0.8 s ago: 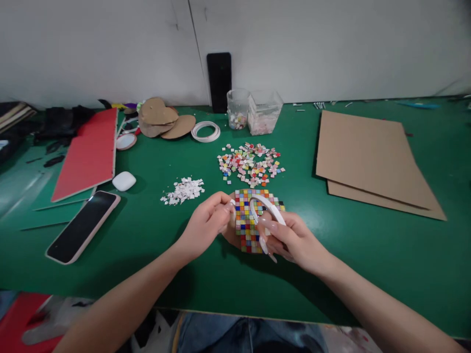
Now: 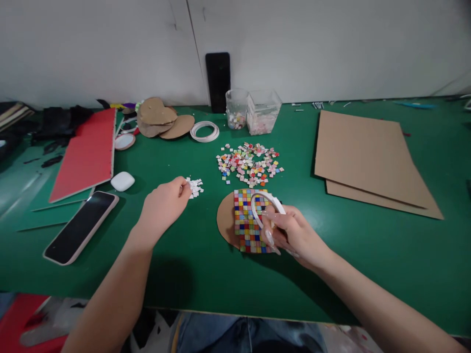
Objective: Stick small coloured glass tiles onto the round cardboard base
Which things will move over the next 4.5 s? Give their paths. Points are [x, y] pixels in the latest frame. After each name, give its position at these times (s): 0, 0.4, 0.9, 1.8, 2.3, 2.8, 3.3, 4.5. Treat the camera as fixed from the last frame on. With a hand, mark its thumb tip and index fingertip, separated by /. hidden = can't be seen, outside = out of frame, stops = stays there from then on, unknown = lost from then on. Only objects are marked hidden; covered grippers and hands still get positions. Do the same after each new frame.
white tape roll: [268, 214] [268, 214] [270, 213] [272, 211] [267, 207] [251, 214] [259, 221] [262, 204]
left hand: [189, 188]/[186, 196] [189, 188]/[187, 196] [186, 191]/[188, 189] [194, 182]/[193, 187] [233, 205]/[228, 220] [249, 224]/[244, 237] [239, 219]/[230, 234] [235, 230]/[232, 238]
right hand: [264, 211]/[276, 233] [264, 214]/[279, 234] [265, 204]/[272, 232] [264, 208]/[277, 231] [264, 210]/[261, 235] [254, 223]/[256, 246] [248, 226]/[248, 240] [253, 216]/[242, 201]

